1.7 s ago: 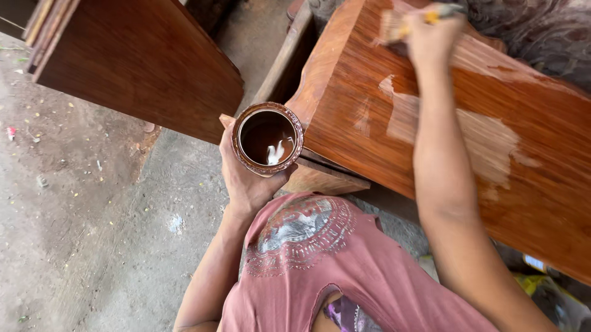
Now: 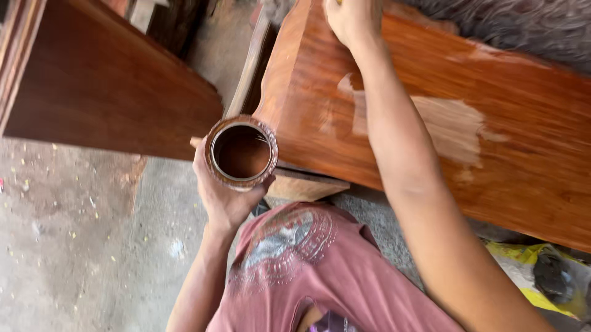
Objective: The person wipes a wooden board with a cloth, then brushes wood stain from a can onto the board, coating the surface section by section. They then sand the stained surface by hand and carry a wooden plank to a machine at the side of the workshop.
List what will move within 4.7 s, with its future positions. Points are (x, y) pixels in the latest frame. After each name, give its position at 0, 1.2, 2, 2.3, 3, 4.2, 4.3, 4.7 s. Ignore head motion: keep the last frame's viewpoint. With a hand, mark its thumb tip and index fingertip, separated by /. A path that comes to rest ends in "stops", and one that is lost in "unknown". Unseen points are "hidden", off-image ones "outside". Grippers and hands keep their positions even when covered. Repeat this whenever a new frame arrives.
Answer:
can of wood stain: (241, 153) (253, 154) (352, 164) (390, 188) (397, 183) (359, 150) (341, 147) (283, 155)
yellow-handled paintbrush: hidden (420, 36) (483, 221) (509, 272) (522, 256) (520, 191) (527, 182) (429, 137)
left hand: (270, 173)/(221, 136) (282, 179)/(226, 136) (349, 201)/(348, 133) (374, 223)/(395, 161) (382, 217)/(404, 157) (359, 182)/(333, 124) (346, 181)/(313, 123) (306, 184)/(261, 136)

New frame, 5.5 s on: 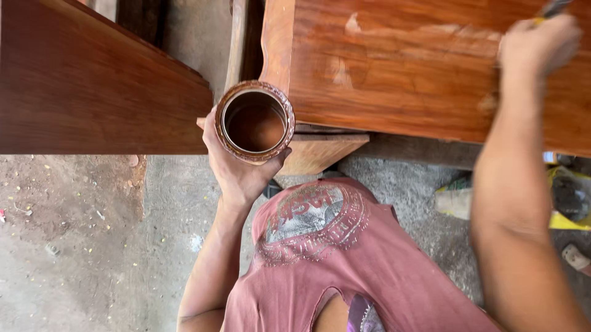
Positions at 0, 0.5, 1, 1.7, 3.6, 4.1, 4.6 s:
can of wood stain: (255, 122) (253, 120) (255, 117) (230, 128) (376, 191) (365, 188) (451, 191)
yellow-handled paintbrush: (540, 19) (480, 18) (580, 26) (331, 83) hidden hidden (502, 142)
left hand: (286, 148)/(221, 106) (285, 147)/(221, 105) (284, 145)/(217, 102) (262, 150)/(197, 112) (383, 209)/(342, 169) (372, 208)/(332, 172) (419, 214)/(410, 167)
right hand: (509, 14)/(507, 24) outside (556, 14)/(555, 19) (345, 79)/(346, 91) unknown

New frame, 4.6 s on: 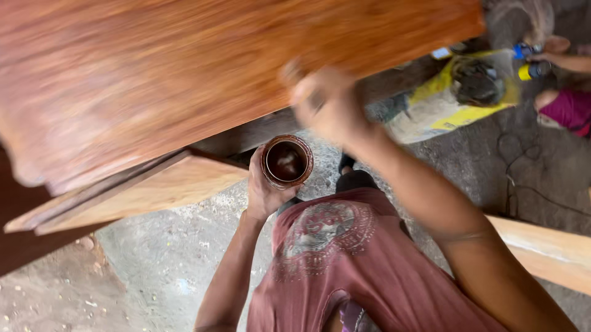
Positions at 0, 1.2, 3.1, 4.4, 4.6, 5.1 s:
can of wood stain: (286, 161) hidden (382, 74) stops
yellow-handled paintbrush: (305, 88) hidden (387, 63) stops
wide wooden board: (231, 60) (273, 84) outside (243, 46) (251, 26) (269, 19)
left hand: (301, 185)/(264, 147) (350, 127)/(330, 107) outside (329, 56)/outside (344, 120)/(364, 52) (340, 116)/(368, 49)
right hand: (307, 93)/(312, 96) (379, 96)/(382, 78) outside outside (364, 55)/(391, 30) (368, 68)/(386, 48)

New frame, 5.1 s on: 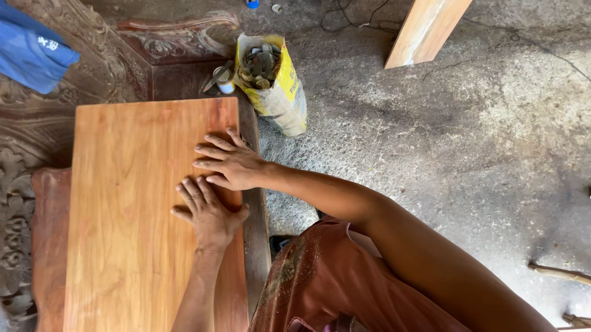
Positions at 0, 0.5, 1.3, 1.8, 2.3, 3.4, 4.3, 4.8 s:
wide wooden board: (155, 244) (134, 269) (170, 296) (184, 287) (178, 287) stops
small piece of sandpaper: hidden hidden (218, 122) (215, 126) hidden hidden hidden (212, 153)
left hand: (247, 210)/(196, 179) (215, 199)/(168, 180) (214, 154)/(159, 153) (228, 161)/(189, 149) (173, 239)/(140, 253) (160, 230)/(118, 249) (164, 235)/(121, 254) (165, 236)/(124, 255)
right hand: (210, 182)/(199, 164) (223, 175)/(215, 168) (225, 129)/(216, 127) (227, 136)/(213, 129) (214, 67)/(211, 69) (221, 97)/(212, 105) (241, 165)/(232, 174) (228, 157)/(223, 161)

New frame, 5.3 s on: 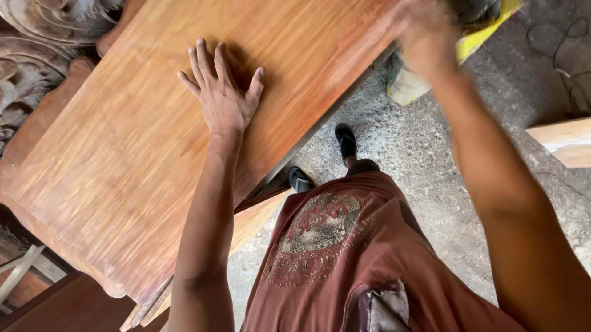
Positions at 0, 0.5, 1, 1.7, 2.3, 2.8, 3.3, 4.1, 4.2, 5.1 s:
small piece of sandpaper: hidden hidden hidden (366, 15) (310, 67) (321, 57) (332, 47) outside (308, 14) outside
left hand: (261, 70)/(217, 43) (265, 61)/(220, 44) (267, 64)/(224, 31) (267, 41)/(236, 19) (283, 33)/(252, 8) (283, 37)/(257, 15) (283, 33)/(256, 5) (275, 20)/outside (275, 21)/outside (270, 23)/(240, 0)
right hand: (391, 45)/(388, 43) (365, 42)/(356, 40) (345, 68)/(337, 58) (353, 47)/(348, 26) (331, 76)/(320, 64) (362, 58)/(350, 47) (338, 73)/(334, 57) outside (334, 3)/outside (330, 13)/(321, 10)

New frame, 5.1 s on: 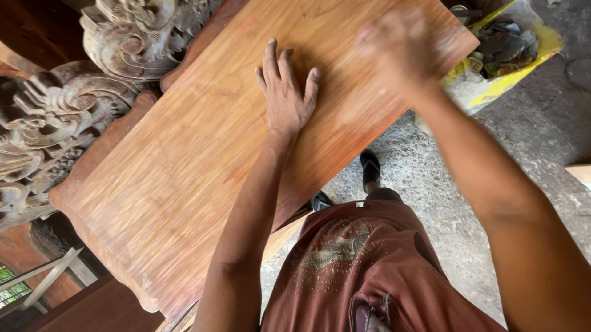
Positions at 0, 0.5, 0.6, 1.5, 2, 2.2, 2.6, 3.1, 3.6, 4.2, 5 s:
small piece of sandpaper: (371, 39) (336, 77) (340, 71) (387, 11) (400, 4) (392, 12) (374, 32) (417, 36) (465, 41) (352, 118) (286, 231)
left hand: (314, 69)/(289, 49) (319, 73)/(291, 50) (319, 73)/(292, 51) (319, 72)/(289, 49) (319, 75)/(291, 53) (319, 76)/(290, 52) (322, 77)/(292, 52) (313, 73)/(282, 52) (304, 123)/(283, 105) (260, 219)/(239, 207) (280, 235)/(276, 217)
right hand: (369, 59)/(360, 56) (358, 66)/(352, 65) (375, 53)/(366, 50) (396, 12)/(391, 6) (406, 18)/(394, 16) (409, 11)/(402, 5) (386, 33)/(375, 31) (367, 45)/(361, 38) (443, 57)/(434, 60) (379, 109)/(372, 111) (283, 211)/(286, 193)

